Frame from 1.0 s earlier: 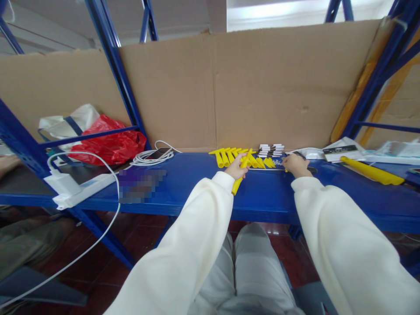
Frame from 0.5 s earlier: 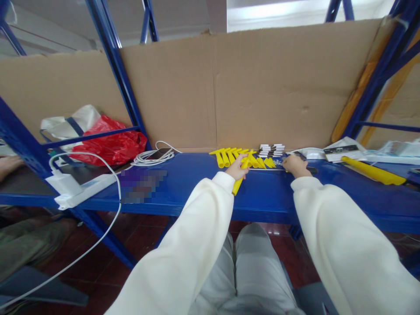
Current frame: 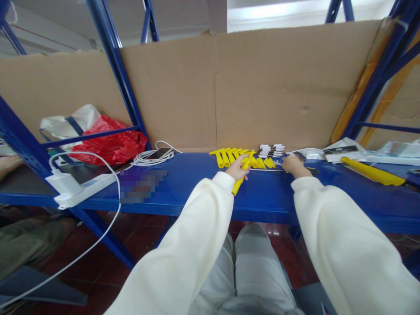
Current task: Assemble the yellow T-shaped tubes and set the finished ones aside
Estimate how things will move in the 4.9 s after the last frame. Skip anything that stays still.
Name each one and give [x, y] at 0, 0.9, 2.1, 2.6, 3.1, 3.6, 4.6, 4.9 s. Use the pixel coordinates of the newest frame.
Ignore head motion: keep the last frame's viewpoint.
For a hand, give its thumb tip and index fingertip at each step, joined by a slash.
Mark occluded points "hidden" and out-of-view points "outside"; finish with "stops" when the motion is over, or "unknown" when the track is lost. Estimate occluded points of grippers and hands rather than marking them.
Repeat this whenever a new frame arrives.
yellow T-shaped tube: [241, 173] [241, 174] [242, 173] [242, 173] [241, 170] [236, 169] stops
black and yellow screwdriver: [287, 171] [287, 171] [287, 171] [287, 171] [287, 171] [287, 163] [287, 152] [293, 147]
small metal screw: hidden [281, 163] [254, 152] [253, 153] hidden hidden hidden hidden
left hand: [250, 172]/[250, 155] [249, 173]/[250, 154] [253, 169]/[249, 154] [253, 168]/[250, 153] [252, 164]/[246, 149] [247, 158]/[235, 147] [239, 159]/[228, 148] [239, 158]/[227, 148]
right hand: [285, 165]/[283, 163] [279, 164]/[278, 160] [247, 155]/[256, 154] [248, 153]/[255, 152] [255, 157]/[258, 155] unknown

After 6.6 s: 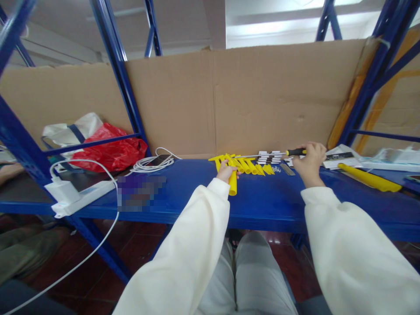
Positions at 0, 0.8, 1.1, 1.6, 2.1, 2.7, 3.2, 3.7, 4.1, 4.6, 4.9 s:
black and yellow screwdriver: [289, 152] [288, 155] [286, 160] [286, 160] [286, 158] [286, 154] [286, 151] [285, 150] [283, 150] [280, 152] [278, 152]
left hand: [238, 167]/[228, 158] [239, 166]/[229, 158] [239, 166]/[229, 157] [240, 166]/[230, 157] [240, 167]/[230, 157] [240, 166]/[229, 156] [236, 168]/[228, 155] [236, 167]/[227, 154] [235, 164]/[225, 153] [232, 164]/[222, 151] [231, 164]/[220, 151]
right hand: [292, 157]/[295, 150] [292, 158]/[292, 153] [290, 161]/[288, 159] [288, 163]/[286, 160] [292, 161]/[289, 156] [292, 157]/[291, 152] [293, 154]/[298, 144] unknown

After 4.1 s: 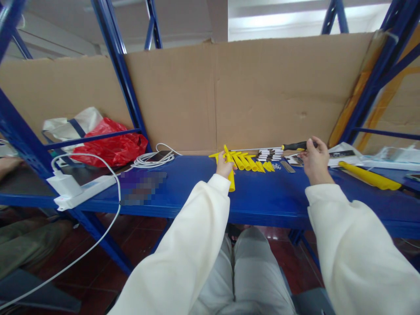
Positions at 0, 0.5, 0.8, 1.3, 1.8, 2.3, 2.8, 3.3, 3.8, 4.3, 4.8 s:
yellow T-shaped tube: [231, 171] [229, 170] [228, 169] [225, 165] stops
black and yellow screwdriver: [285, 147] [281, 149] [279, 149] [276, 150] [276, 146] stops
left hand: [236, 161]/[226, 149] [233, 160]/[223, 147] [232, 161]/[221, 147] [231, 162]/[221, 148] [228, 161]/[219, 147] [228, 160]/[219, 146] [227, 161]/[218, 146] [227, 161]/[218, 146] [227, 159]/[218, 147] stops
right hand: [304, 140]/[313, 138] [303, 138]/[305, 144] unknown

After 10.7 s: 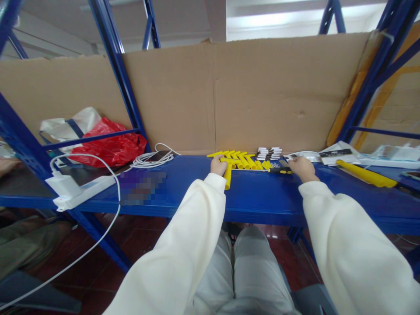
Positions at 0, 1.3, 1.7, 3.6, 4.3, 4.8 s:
yellow T-shaped tube: [228, 173] [228, 175] [228, 175] [228, 175] [228, 175] [218, 164]
black and yellow screwdriver: [272, 171] [283, 172] stops
black and white label card: hidden hidden [294, 151] [232, 157] [241, 149] [241, 150]
left hand: [227, 161]/[224, 153] [222, 156]/[222, 153] [223, 155]/[222, 153] [227, 160]/[226, 157] [232, 167]/[231, 164] [216, 157]/[217, 153]

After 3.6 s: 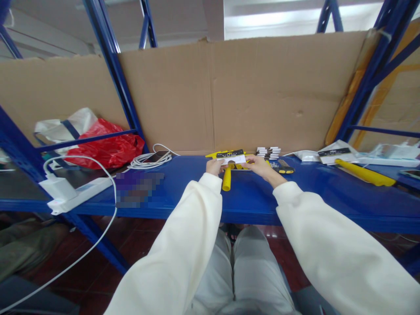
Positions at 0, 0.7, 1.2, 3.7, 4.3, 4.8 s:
yellow T-shaped tube: [227, 177] [227, 175] [217, 164] [238, 166] [247, 172] [248, 173]
black and white label card: [231, 157] [240, 149] [240, 150] [230, 156] [236, 154] [236, 152]
left hand: [225, 160]/[225, 157] [231, 167]/[230, 164] [215, 157]/[215, 154] [230, 147]/[230, 147] [235, 154]/[232, 157] [226, 145]/[234, 151]
right hand: [237, 164]/[239, 163] [242, 152]/[247, 157] [244, 150]/[248, 153] [235, 158]/[242, 160] [239, 154]/[245, 155] [241, 151]/[247, 154]

